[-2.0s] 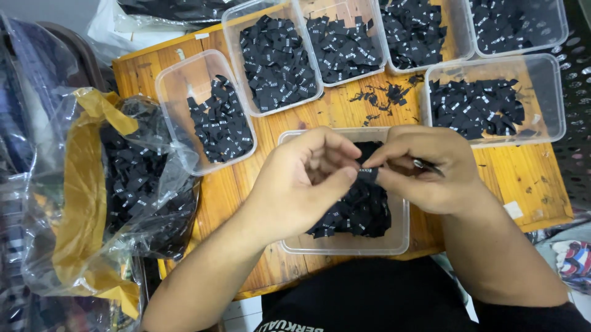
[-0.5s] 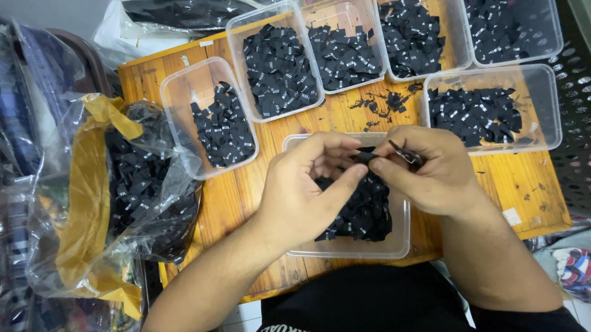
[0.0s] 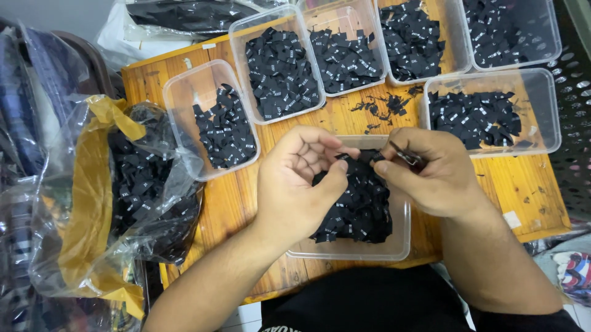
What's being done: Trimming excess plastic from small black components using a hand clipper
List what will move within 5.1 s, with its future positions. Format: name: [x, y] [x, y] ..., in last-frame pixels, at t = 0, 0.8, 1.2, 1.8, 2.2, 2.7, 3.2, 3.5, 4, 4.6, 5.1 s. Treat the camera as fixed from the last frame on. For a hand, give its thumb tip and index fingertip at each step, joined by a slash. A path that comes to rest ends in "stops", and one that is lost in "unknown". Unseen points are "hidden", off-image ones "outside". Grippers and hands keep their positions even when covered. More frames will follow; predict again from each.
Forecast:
small black hand clipper: [406, 156] [391, 176] [398, 170] [406, 165] [416, 162] [417, 159] [390, 160] [392, 163] [392, 164] [393, 163] [402, 144]
small black label piece: [344, 158] [363, 172] [367, 172] [365, 167] [370, 165] [370, 164] [354, 156] [355, 157] [356, 157] [357, 156] [362, 167]
left hand: [345, 163]/[338, 146] [362, 171]/[353, 165] [360, 177]/[370, 162] [361, 173]/[363, 162] [368, 173]/[367, 166] [365, 170]/[365, 165] [351, 162]/[353, 154] [351, 162]/[352, 157] [353, 165]/[352, 159] [354, 164]/[353, 158] [358, 175]/[342, 155]
right hand: [377, 163]/[389, 167] [370, 186]/[373, 187] [373, 179]/[376, 182] [371, 178]/[373, 169] [375, 169]/[377, 163] [382, 166]/[380, 161] [396, 165]/[377, 154] [390, 173]/[377, 153] [387, 172]/[375, 157] [386, 173]/[377, 156] [409, 152]/[388, 141]

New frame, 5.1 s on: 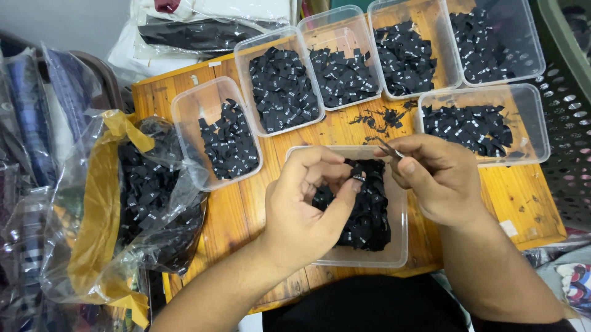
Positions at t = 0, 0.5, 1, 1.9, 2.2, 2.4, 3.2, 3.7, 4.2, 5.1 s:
small black hand clipper: [395, 154] [398, 171] [394, 177] stops
small black label piece: [357, 175] [357, 179] [358, 184] [358, 185] [356, 185] [355, 185] [356, 189] [355, 188] [357, 183] [362, 187]
left hand: [354, 183]/[338, 164] [353, 186]/[338, 160] [352, 192]/[344, 165] [352, 193]/[343, 166] [350, 194]/[342, 165] [353, 195]/[342, 165] [353, 197]/[343, 167] [352, 196]/[343, 181] [354, 190]/[351, 184] [355, 192]/[359, 195]
right hand: [402, 161]/[382, 151] [394, 178]/[382, 169] [387, 184]/[376, 173] [385, 185]/[375, 175] [382, 185]/[376, 177] [387, 184]/[377, 174] [381, 189]/[373, 181] [382, 189]/[373, 181] [388, 183]/[378, 175] [384, 186]/[376, 176]

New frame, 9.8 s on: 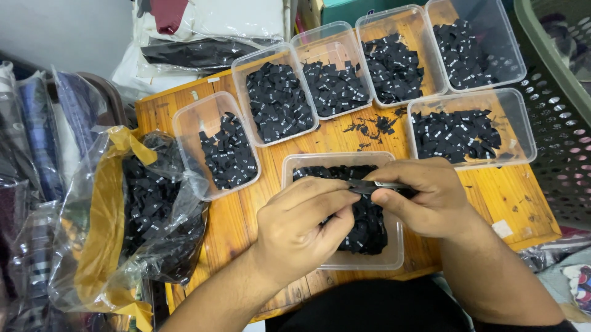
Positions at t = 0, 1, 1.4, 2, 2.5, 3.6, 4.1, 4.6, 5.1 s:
small black hand clipper: [381, 186] [382, 188] [390, 178] [385, 180] [383, 173] [387, 180] [385, 177] [380, 165] [371, 179]
small black label piece: [357, 195] [359, 195] [357, 193] [357, 192] [360, 193] [357, 189] [357, 186] [344, 174] [342, 179]
left hand: [346, 194]/[357, 198] [346, 194]/[357, 198] [348, 196]/[353, 191] [352, 203]/[355, 189] [348, 200]/[362, 186] [359, 200]/[353, 190] [355, 196]/[345, 192] [343, 184]/[341, 170] [341, 186]/[342, 172]
right hand: [373, 195]/[364, 181] [373, 194]/[364, 183] [388, 189]/[374, 173] [364, 188]/[362, 180] [364, 178]/[363, 178] [365, 189]/[365, 186] [362, 191]/[362, 178] [385, 175]/[364, 170] [368, 189]/[359, 182]

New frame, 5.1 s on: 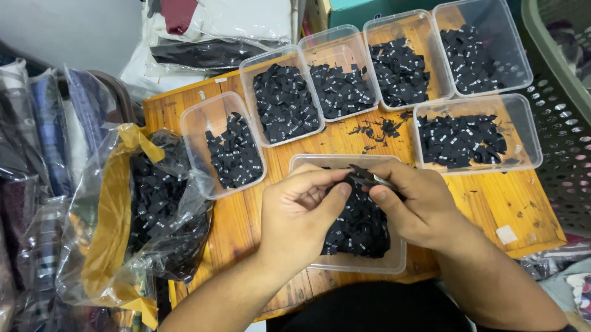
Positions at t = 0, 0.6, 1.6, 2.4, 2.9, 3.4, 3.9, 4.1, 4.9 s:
small black hand clipper: [378, 181] [377, 182] [393, 172] [388, 186] [376, 195] stops
small black label piece: [350, 180] [352, 183] [351, 187] [352, 190] [351, 195] stops
left hand: [349, 187]/[350, 173] [350, 191]/[352, 178] [356, 197]/[344, 162] [351, 193]/[339, 157] [351, 202]/[340, 163] [348, 203]/[344, 166] [345, 205]/[344, 175] [347, 205]/[344, 170] [346, 205]/[344, 169]
right hand: [375, 191]/[365, 183] [375, 193]/[367, 189] [377, 185]/[373, 176] [389, 199]/[375, 194] [375, 208]/[372, 198] [372, 210]/[371, 199] [369, 211]/[368, 199] [369, 210]/[370, 200] [370, 212]/[370, 204]

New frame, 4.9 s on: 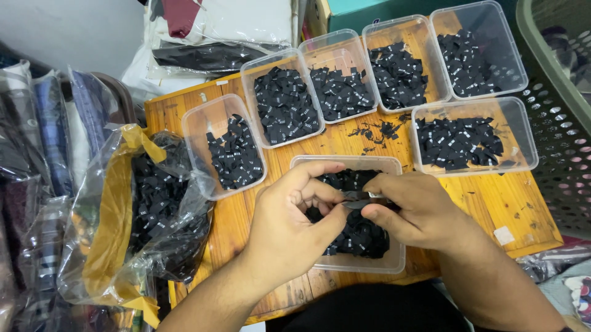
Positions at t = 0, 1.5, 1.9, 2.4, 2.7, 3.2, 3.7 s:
small black hand clipper: [372, 197] [396, 188] [386, 182] [383, 170] [397, 158] [395, 152] [369, 202]
small black label piece: [347, 198] [355, 196] [354, 191] [349, 186] [299, 138] hidden hidden
left hand: [345, 204]/[343, 169] [348, 203]/[348, 173] [347, 200]/[351, 170] [349, 195]/[348, 167] [296, 142]/[296, 125] [277, 127]/[283, 114] [300, 188]/[291, 164]
right hand: [368, 211]/[368, 204] [369, 201]/[375, 194] [363, 193]/[368, 188] [354, 188]/[367, 177] [366, 171]/[376, 152] [374, 161]/[382, 145] [359, 218]/[354, 180]

